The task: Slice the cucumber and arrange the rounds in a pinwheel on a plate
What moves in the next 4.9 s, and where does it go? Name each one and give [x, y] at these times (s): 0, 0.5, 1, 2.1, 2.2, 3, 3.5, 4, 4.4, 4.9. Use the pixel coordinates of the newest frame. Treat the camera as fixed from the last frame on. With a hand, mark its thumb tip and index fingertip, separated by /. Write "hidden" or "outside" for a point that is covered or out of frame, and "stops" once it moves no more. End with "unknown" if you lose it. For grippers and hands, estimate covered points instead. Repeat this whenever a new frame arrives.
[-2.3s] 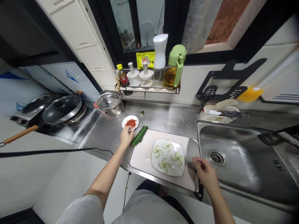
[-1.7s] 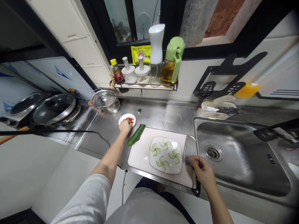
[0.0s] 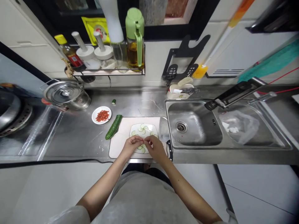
small red chili piece: [143, 141] [146, 131] [143, 129] stops
left hand: [144, 141]/[142, 140] [140, 131]/[139, 130] [140, 127]/[139, 127] [140, 127]/[139, 126] [140, 127]/[139, 126] [141, 127]/[140, 127] [132, 121]/[131, 120] [94, 121]/[94, 120] [98, 120]/[99, 120] [98, 119]/[99, 120]
right hand: [146, 141]/[144, 142] [147, 130]/[146, 133] [145, 127]/[145, 129] [146, 126]/[146, 128] [146, 127]/[146, 128] [146, 127]/[146, 128] [150, 125]/[150, 126] [157, 128]/[158, 129] [159, 130]/[160, 131] [160, 131]/[161, 132]

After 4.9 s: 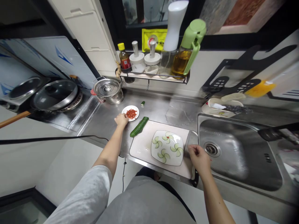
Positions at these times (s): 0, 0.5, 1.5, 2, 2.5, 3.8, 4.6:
small red chili piece: hidden [138, 119] [168, 158] [173, 158] [176, 151] [179, 149] [174, 148]
left hand: [127, 117]/[127, 118] [140, 119]/[138, 118] [167, 160]/[168, 157] [172, 159]/[173, 156] [173, 148]/[174, 147] [176, 147]/[175, 148] [171, 148]/[170, 147]
right hand: [190, 147]/[189, 148] [185, 146]/[185, 147] [170, 162]/[168, 161] [174, 162]/[173, 163] [180, 153]/[179, 153] [181, 150]/[182, 150] [177, 149]/[176, 149]

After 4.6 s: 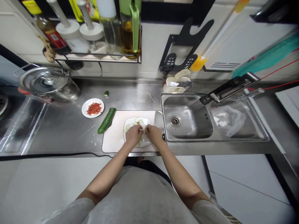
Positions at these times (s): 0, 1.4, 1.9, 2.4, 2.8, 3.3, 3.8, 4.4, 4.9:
left hand: [142, 130]/[141, 129] [145, 129]/[145, 129] [146, 130]/[145, 130] [146, 130]/[146, 130] [144, 129]/[145, 129] [123, 129]/[122, 128] [102, 120]/[102, 120] [87, 111]/[89, 110] [93, 110]/[94, 111]
right hand: [148, 129]/[147, 129] [148, 130]/[148, 130] [149, 130]/[149, 130] [149, 130]/[150, 129] [152, 129]/[152, 129] [160, 130]/[159, 131] [162, 127]/[163, 128] stops

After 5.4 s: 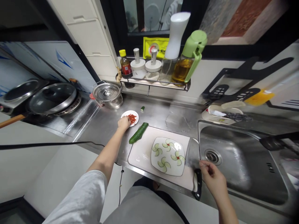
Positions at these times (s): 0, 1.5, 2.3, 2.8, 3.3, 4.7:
small red chili piece: hidden [141, 125] [169, 172] [169, 169] [169, 164] [163, 165]
left hand: [130, 120]/[129, 121] [140, 123]/[139, 124] [172, 174]/[168, 174] [172, 171]/[167, 173] [158, 158]/[157, 156] [161, 163]/[161, 162]
right hand: [201, 164]/[200, 163] [198, 160]/[196, 159] [171, 174]/[168, 172] [170, 171]/[168, 172] [170, 165]/[169, 165] [165, 163]/[165, 164]

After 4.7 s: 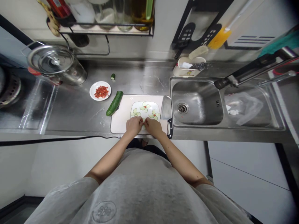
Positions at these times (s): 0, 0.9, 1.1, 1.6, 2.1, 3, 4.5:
small red chili piece: hidden hidden hidden hidden hidden [111, 91] [139, 115]
left hand: [142, 122]/[142, 122] [130, 115]/[129, 114] [125, 111]/[124, 111] [103, 95]/[103, 95] [105, 88]/[106, 90] [112, 92]/[112, 93] [135, 114]/[135, 114]
right hand: [145, 122]/[146, 123] [167, 115]/[165, 115] [172, 114]/[171, 114] [173, 111]/[173, 111] [175, 112]/[175, 113] [170, 110]/[170, 111] [141, 116]/[140, 118]

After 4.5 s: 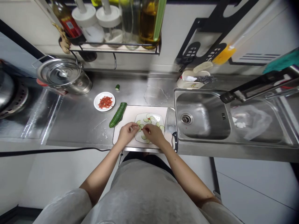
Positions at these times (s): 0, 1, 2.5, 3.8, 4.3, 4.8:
left hand: [138, 127]/[138, 127] [138, 124]/[136, 124] [137, 125]/[136, 124] [138, 125]/[135, 123] [137, 124]/[135, 123] [132, 128]/[131, 125]
right hand: [144, 130]/[143, 131] [141, 124]/[142, 126] [141, 124]/[142, 125] [141, 124]/[142, 125] [142, 124]/[142, 124] [168, 122]/[168, 122]

